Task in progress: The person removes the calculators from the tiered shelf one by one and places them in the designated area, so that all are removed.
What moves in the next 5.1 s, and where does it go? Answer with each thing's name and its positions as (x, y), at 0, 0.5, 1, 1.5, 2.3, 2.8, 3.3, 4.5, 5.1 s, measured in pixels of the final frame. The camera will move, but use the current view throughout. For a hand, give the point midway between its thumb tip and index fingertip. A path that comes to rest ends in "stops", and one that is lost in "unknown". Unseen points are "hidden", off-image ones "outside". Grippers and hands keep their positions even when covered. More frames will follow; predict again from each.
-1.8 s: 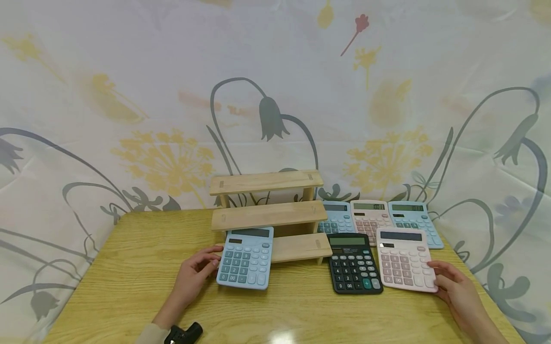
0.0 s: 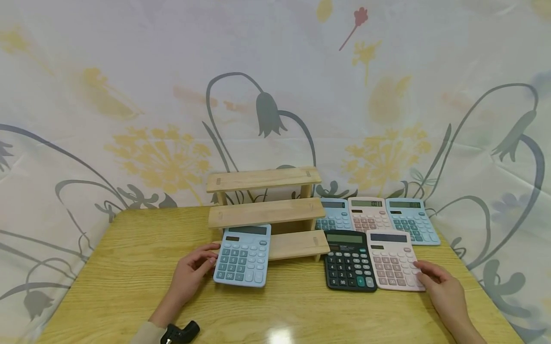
right hand: (418, 265) (416, 268) (419, 264) (424, 258) (389, 259) (368, 263) (346, 269) (304, 278) (283, 278)

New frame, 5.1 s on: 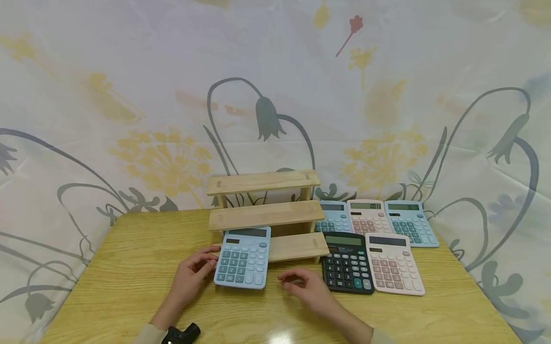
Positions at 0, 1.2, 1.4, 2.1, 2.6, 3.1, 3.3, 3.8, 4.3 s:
light blue calculator: (243, 257) (243, 257) (244, 258) (245, 258) (245, 258) (246, 258) (248, 259) (253, 260) (259, 263)
right hand: (283, 280) (268, 275) (268, 274) (268, 273) (268, 273) (269, 272) (271, 272) (278, 272) (283, 273)

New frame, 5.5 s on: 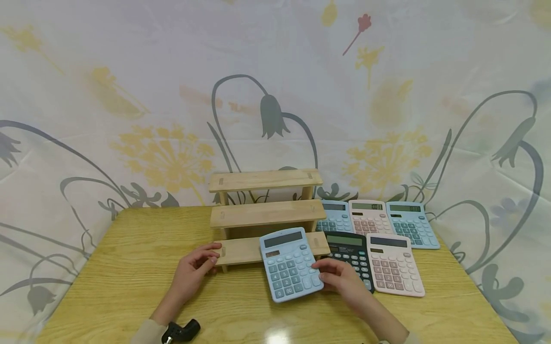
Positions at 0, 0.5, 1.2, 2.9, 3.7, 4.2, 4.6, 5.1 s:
light blue calculator: (290, 264) (306, 264) (336, 258) (422, 247) (436, 255) (445, 260) (442, 263) (441, 264)
right hand: (317, 269) (333, 268) (361, 263) (449, 259) unknown

